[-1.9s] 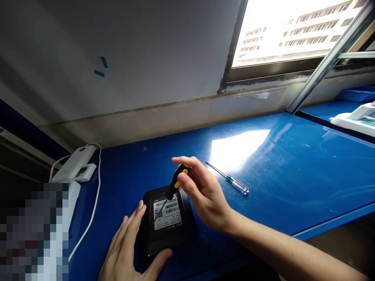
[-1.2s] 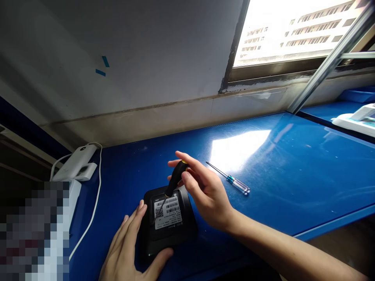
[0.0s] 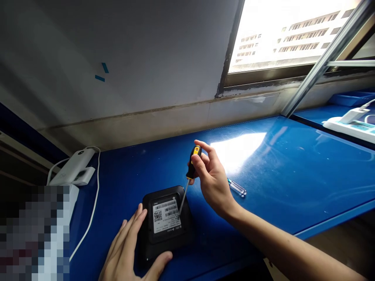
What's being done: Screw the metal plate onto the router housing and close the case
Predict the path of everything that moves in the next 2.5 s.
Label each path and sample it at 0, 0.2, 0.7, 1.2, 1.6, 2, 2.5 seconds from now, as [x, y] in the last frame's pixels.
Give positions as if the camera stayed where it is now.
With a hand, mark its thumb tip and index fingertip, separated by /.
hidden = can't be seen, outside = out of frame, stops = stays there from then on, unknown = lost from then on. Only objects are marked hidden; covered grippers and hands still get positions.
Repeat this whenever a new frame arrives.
black and yellow screwdriver: [191, 173] [193, 174] [199, 186] stops
clear blue-handled screwdriver: [233, 185] [233, 185] [233, 185] [225, 183] [233, 183] [220, 218] [197, 227]
left hand: [156, 239]/[144, 210] [157, 239]/[145, 209] [161, 241]/[148, 211] [164, 244]/[150, 212] [167, 246]/[150, 213] [167, 249]/[150, 214] [165, 245]/[144, 208]
right hand: [192, 154]/[190, 144] [186, 157]/[182, 148] [188, 165]/[187, 159] [230, 183]/[236, 182] [252, 187]/[247, 178] [242, 214]/[232, 205] [231, 220]/[220, 213]

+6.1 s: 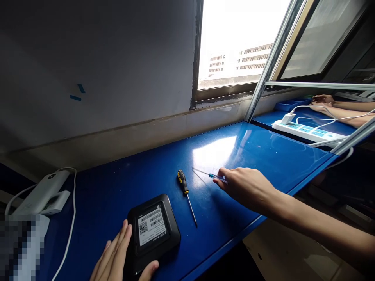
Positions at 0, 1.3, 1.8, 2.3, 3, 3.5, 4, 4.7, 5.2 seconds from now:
clear blue-handled screwdriver: [212, 176] [201, 181] [201, 181] [201, 181] [201, 181] [201, 181] [201, 181] [201, 181] hidden
black router cover with metal plate: [153, 230] [153, 230] [153, 230] [153, 230] [153, 230] [151, 244] [151, 246] [146, 250] [161, 201]
right hand: [215, 179]/[223, 182] [137, 201]/[153, 201] [146, 205]/[139, 203] [137, 200]/[154, 207] [148, 244]/[145, 207] [171, 276]/[139, 209] outside/[144, 209] outside/[140, 211] [177, 228]/[156, 172]

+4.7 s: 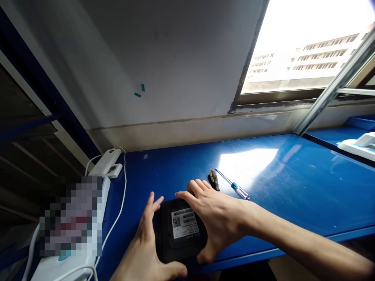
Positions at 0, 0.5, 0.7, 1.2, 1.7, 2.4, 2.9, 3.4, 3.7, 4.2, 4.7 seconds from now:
black router cover with metal plate: [183, 227] [198, 192] [200, 193] [189, 187] [186, 169] [189, 171] [187, 177] [183, 162] [183, 161] [185, 167] [186, 167]
router housing with green circuit board: [176, 236] [175, 233] [154, 232] [162, 230] stops
left hand: [172, 262]/[150, 194] [164, 254]/[152, 194] [145, 253]/[139, 198] [191, 206]/[192, 165] [195, 188]/[182, 147] [189, 180]/[173, 144] [184, 192]/[178, 154] [180, 178]/[169, 146] [181, 177]/[167, 144] [182, 182]/[170, 151] [184, 183]/[173, 151]
right hand: [202, 266]/[176, 195] [211, 220]/[194, 165] [213, 221]/[195, 166] [195, 214]/[183, 154] [193, 203]/[197, 141] [197, 196]/[194, 149] [198, 198]/[193, 152] [198, 170]/[200, 142] [195, 169]/[194, 148] [191, 178]/[190, 153] [191, 184]/[192, 151]

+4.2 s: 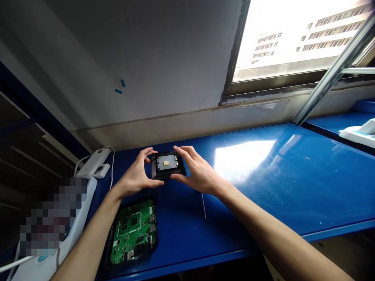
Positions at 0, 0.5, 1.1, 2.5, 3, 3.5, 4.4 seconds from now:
black and yellow screwdriver: [204, 205] [204, 205] [204, 205] [204, 205] [204, 205] [204, 205] [202, 185]
black router cover with metal plate: [168, 165] [169, 165] [171, 166] [178, 163] [180, 167] [182, 180] [187, 212]
left hand: [163, 181]/[154, 149] [166, 181]/[156, 148] [164, 165]/[162, 153] [162, 173]/[153, 148] [172, 181]/[161, 148] [170, 183]/[162, 151] [180, 241]/[173, 189]
right hand: [172, 176]/[172, 151] [173, 182]/[175, 148] [164, 184]/[166, 145] [186, 153]/[187, 152] [186, 155]/[188, 154] unknown

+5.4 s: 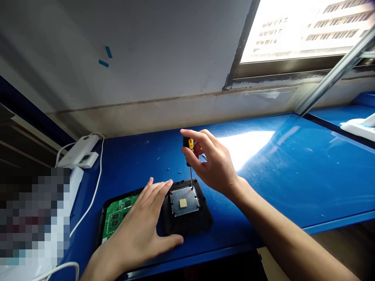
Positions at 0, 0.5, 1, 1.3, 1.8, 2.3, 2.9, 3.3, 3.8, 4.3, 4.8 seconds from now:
black and yellow screwdriver: [189, 156] [193, 159] [195, 164] [191, 166] [197, 167] [196, 165] [196, 168] [195, 167] [202, 163] [201, 164] [193, 167]
right hand: [185, 147]/[180, 134] [192, 154]/[184, 144] [180, 163]/[188, 153] [191, 157]/[182, 153] [181, 163]/[188, 156] [177, 163]/[188, 158] [196, 162]/[187, 155] [193, 154]/[189, 149] [186, 152]/[196, 150] [193, 158]/[200, 151] [197, 156]/[186, 150]

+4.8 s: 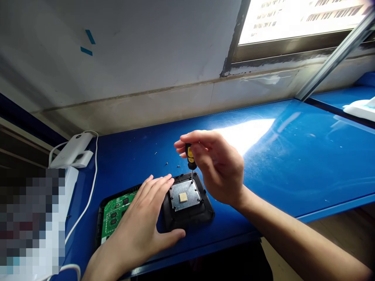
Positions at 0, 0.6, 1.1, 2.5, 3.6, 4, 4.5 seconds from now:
black and yellow screwdriver: [191, 159] [194, 161] [196, 160] [197, 159] [199, 154] [200, 149] [193, 145]
small dark screw: [192, 182] [191, 183] [191, 182] [192, 184] [193, 183] [190, 179] [185, 170]
right hand: [194, 147]/[181, 140] [196, 148]/[184, 143] [194, 149]/[187, 142] [188, 156]/[183, 149] [203, 144]/[189, 129] [192, 141]/[193, 124] [186, 141]/[186, 128]

